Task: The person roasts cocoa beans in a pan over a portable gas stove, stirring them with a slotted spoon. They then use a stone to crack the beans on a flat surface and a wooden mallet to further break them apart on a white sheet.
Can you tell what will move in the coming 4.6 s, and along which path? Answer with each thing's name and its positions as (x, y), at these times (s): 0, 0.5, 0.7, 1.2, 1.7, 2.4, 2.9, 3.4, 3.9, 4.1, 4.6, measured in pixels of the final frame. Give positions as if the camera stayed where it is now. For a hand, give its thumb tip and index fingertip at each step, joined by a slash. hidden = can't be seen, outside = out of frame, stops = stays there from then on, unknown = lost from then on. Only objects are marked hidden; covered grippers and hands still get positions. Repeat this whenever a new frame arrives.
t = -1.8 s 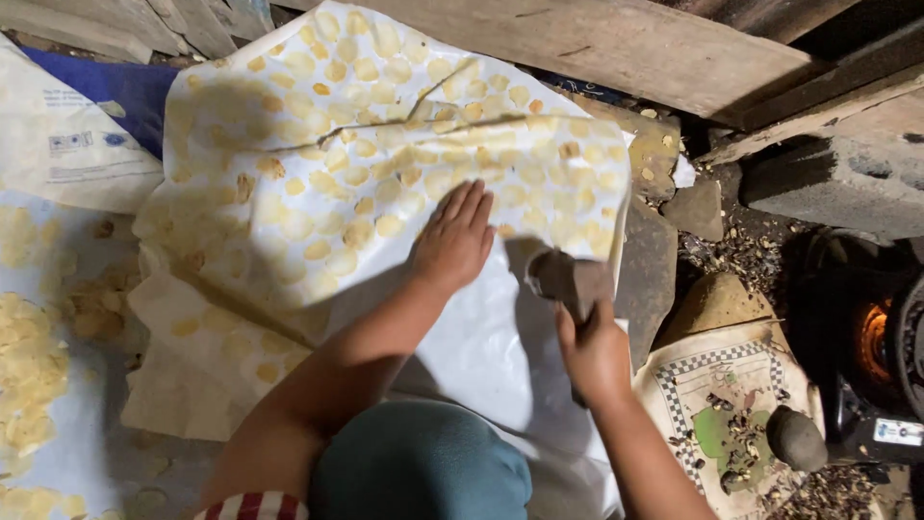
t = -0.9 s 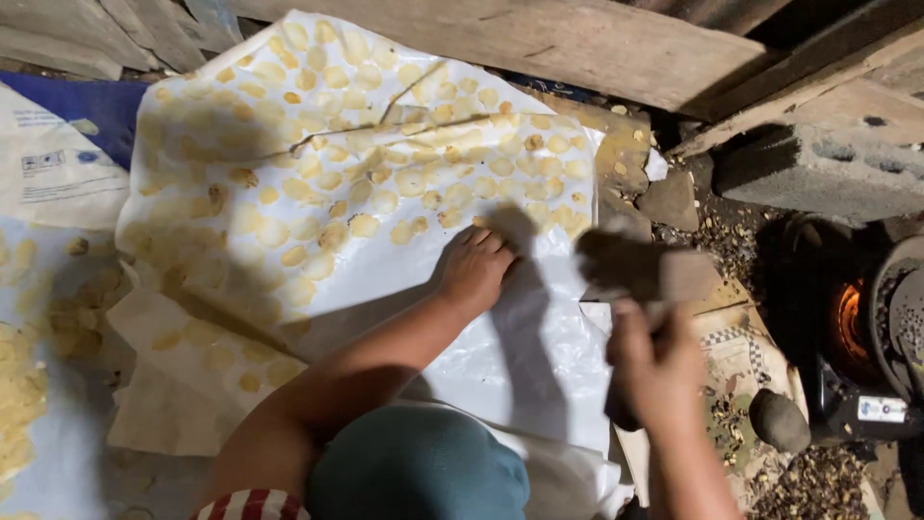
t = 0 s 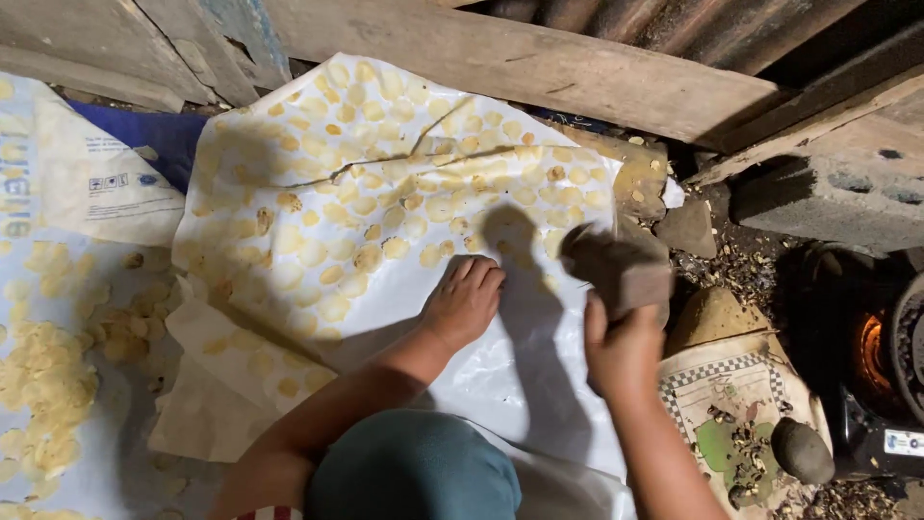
wooden-handled mallet: (621, 282) (594, 273) (569, 271) (635, 254) (539, 300) (549, 282) (563, 243) (520, 264) (540, 240) (540, 256) (542, 233)
left hand: (501, 288)/(503, 277) (505, 284)/(501, 270) (503, 280)/(500, 271) (505, 282)/(497, 274) (481, 270)/(475, 269) (487, 273)/(485, 267) (482, 272)/(484, 229) (468, 292)/(467, 275) (460, 284)/(462, 272) (461, 284)/(463, 273) (464, 263)/(457, 231)
right hand: (584, 298)/(616, 303) (570, 293)/(602, 291) (556, 296)/(583, 291) (609, 293)/(626, 304) (533, 319)/(561, 316) (546, 308)/(574, 302) (564, 283)/(580, 286) (524, 297)/(551, 285) (535, 266)/(564, 266) (531, 279)/(563, 280) (551, 272)/(574, 282)

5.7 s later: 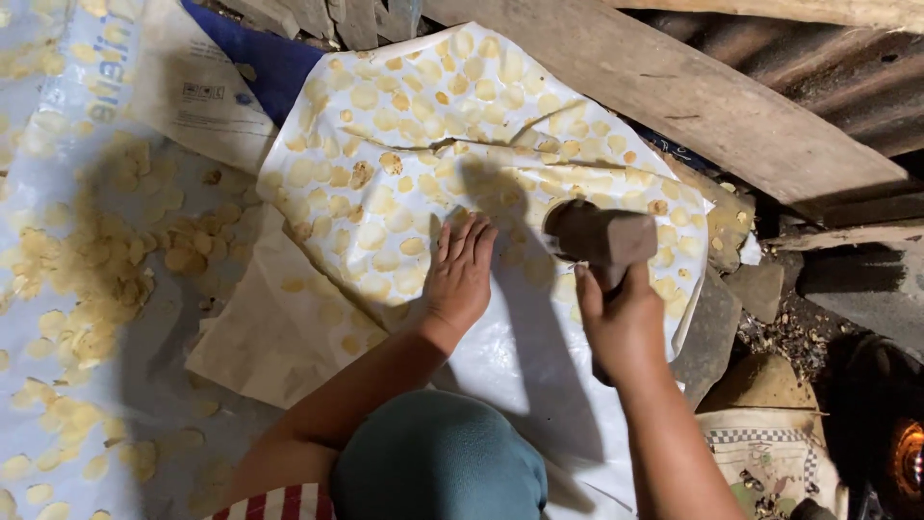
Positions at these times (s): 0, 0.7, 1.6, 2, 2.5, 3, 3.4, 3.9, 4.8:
wooden-handled mallet: (603, 247) (607, 366) (631, 414) stops
left hand: (481, 258)/(495, 230) (474, 262)/(483, 234) (508, 465)/(542, 403) (470, 453)/(508, 404) (493, 471)/(533, 425) (508, 483)/(544, 435) (502, 480)/(541, 433) (505, 483)/(542, 434) (524, 493)/(556, 450)
right hand: (573, 278)/(606, 283) (569, 383)/(594, 380) outside outside outside outside outside outside outside

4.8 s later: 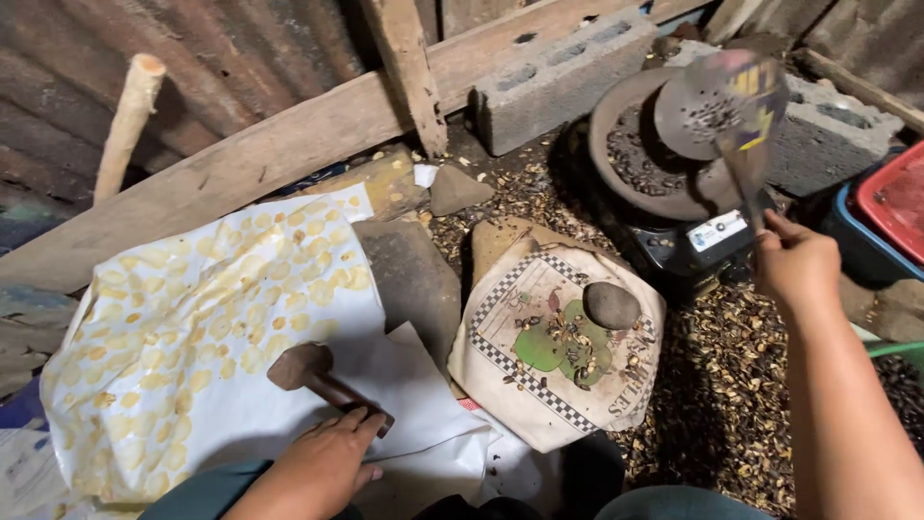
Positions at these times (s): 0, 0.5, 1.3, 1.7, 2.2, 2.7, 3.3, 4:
metal slotted spoon: (725, 123) (671, 144) stops
left hand: (373, 473)/(380, 420) (361, 491)/(371, 428) (347, 508)/(350, 446) (342, 496)/(347, 432) (358, 481)/(365, 421) (341, 442)/(363, 413) (351, 458)/(360, 416) (336, 447)/(352, 417)
right hand: (766, 237)/(766, 222) (781, 267)/(779, 239) (573, 368)/(564, 348) (720, 353)/(720, 347) (672, 359)/(680, 339) (704, 376)/(707, 359) (652, 389)/(644, 357) (654, 330)/(648, 329)

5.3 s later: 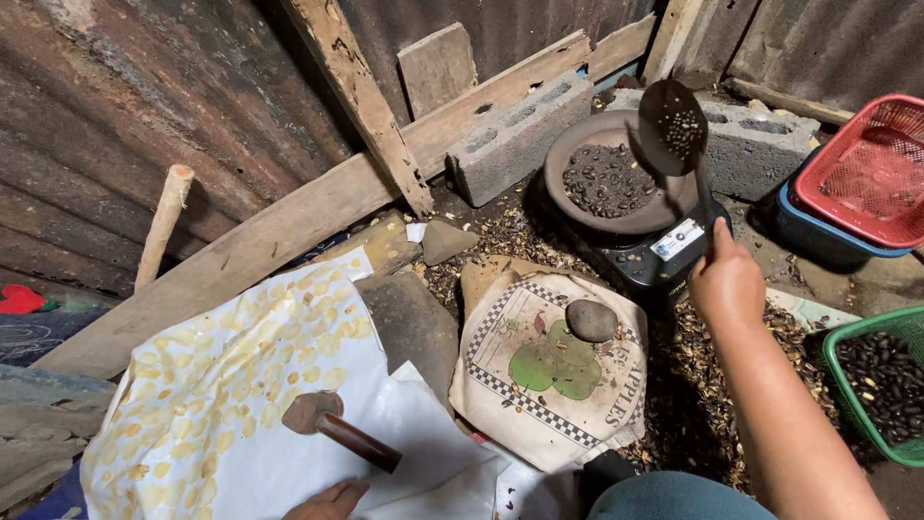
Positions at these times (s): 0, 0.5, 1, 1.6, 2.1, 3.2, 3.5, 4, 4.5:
metal slotted spoon: (679, 142) (681, 162) (640, 149) (619, 193) (631, 146) (614, 169) (668, 166) (656, 150) (676, 160)
left hand: (348, 511)/(365, 487) (348, 516)/(365, 490) outside/(362, 489) outside/(362, 493) outside/(364, 493) outside/(359, 497) outside/(360, 498) outside/(359, 497) outside/(359, 504)
right hand: (708, 261)/(722, 224) (710, 257)/(717, 235) (686, 261)/(689, 238) (668, 260)/(658, 254) (683, 265)/(688, 233) (666, 286)/(668, 251) (696, 274)/(703, 240) (695, 265)/(703, 236) (700, 261)/(708, 244)

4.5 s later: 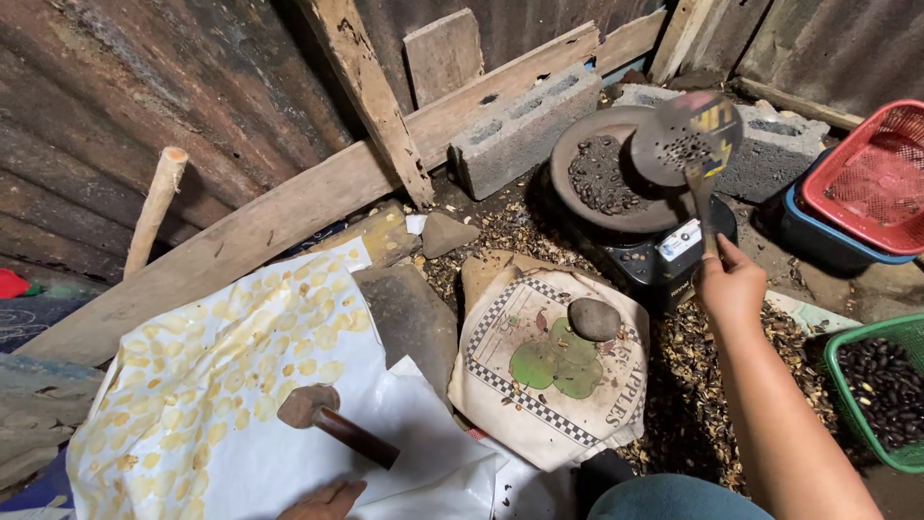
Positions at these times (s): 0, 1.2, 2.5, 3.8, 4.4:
metal slotted spoon: (689, 155) (624, 185) (632, 182) (654, 150) (661, 147)
right hand: (710, 257)/(718, 240) (663, 268)/(686, 251) (683, 252)/(662, 267) (684, 262)/(696, 239) (684, 263)/(698, 242)

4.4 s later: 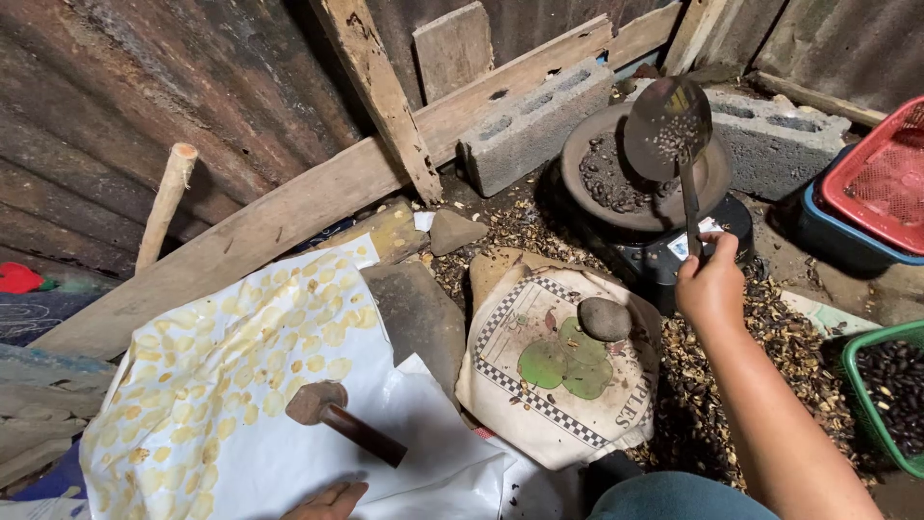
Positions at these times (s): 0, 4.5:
metal slotted spoon: (673, 143) (646, 180)
left hand: (346, 514)/(361, 487) (437, 482)/(441, 464)
right hand: (696, 262)/(711, 240) (697, 280)/(701, 270)

